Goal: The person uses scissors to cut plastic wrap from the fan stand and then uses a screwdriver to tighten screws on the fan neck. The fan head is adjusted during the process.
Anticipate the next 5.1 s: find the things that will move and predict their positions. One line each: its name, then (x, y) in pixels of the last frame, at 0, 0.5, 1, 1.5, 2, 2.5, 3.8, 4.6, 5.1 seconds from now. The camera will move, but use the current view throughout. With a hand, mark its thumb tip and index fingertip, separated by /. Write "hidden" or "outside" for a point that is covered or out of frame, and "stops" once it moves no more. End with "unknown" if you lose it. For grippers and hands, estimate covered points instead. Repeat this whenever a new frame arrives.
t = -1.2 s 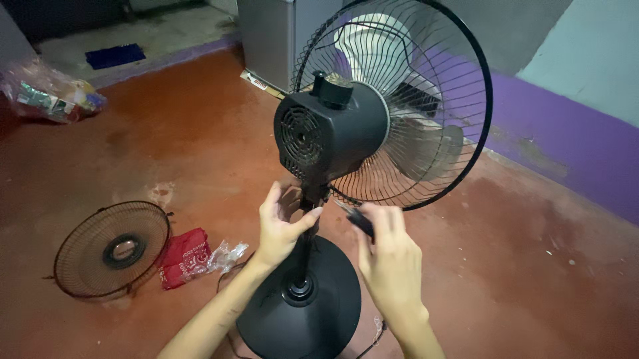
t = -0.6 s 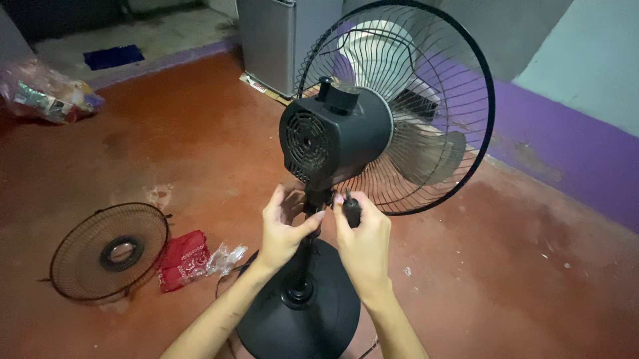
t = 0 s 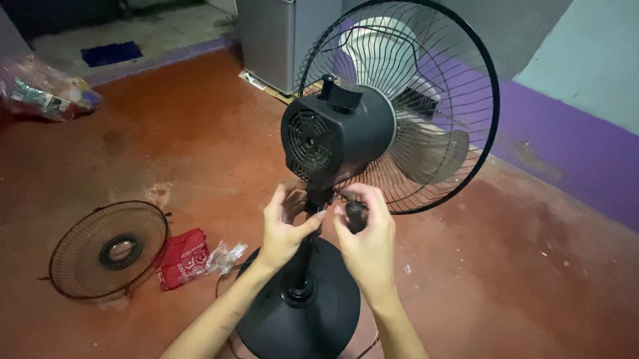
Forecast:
right hand: (338, 204)/(346, 193) (338, 196)/(340, 201) (341, 207)/(351, 190) (340, 203)/(343, 199) (339, 197)/(344, 205) (343, 202)/(346, 203) (340, 196)/(339, 208) (335, 205)/(343, 199) (337, 208)/(347, 198)

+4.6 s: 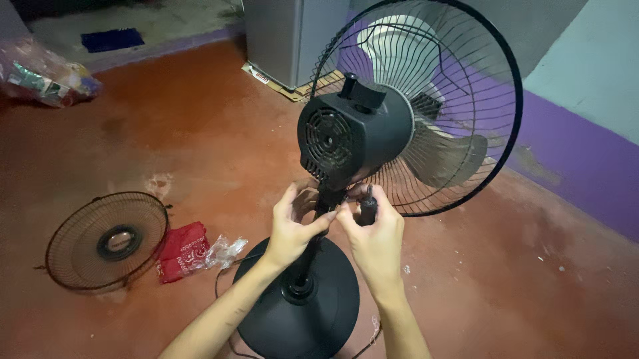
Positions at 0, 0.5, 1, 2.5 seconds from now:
black-handled screwdriver: (367, 208) (368, 214) (386, 213) (288, 356)
black pedestal fan: (358, 135) (360, 135) (366, 134) (377, 138)
left hand: (334, 216)/(320, 182) (334, 218)/(320, 184) (337, 222)/(325, 184) (290, 275)/(286, 254)
right hand: (344, 203)/(352, 197) (346, 207)/(358, 197) (365, 211)/(373, 202) outside/(283, 341)

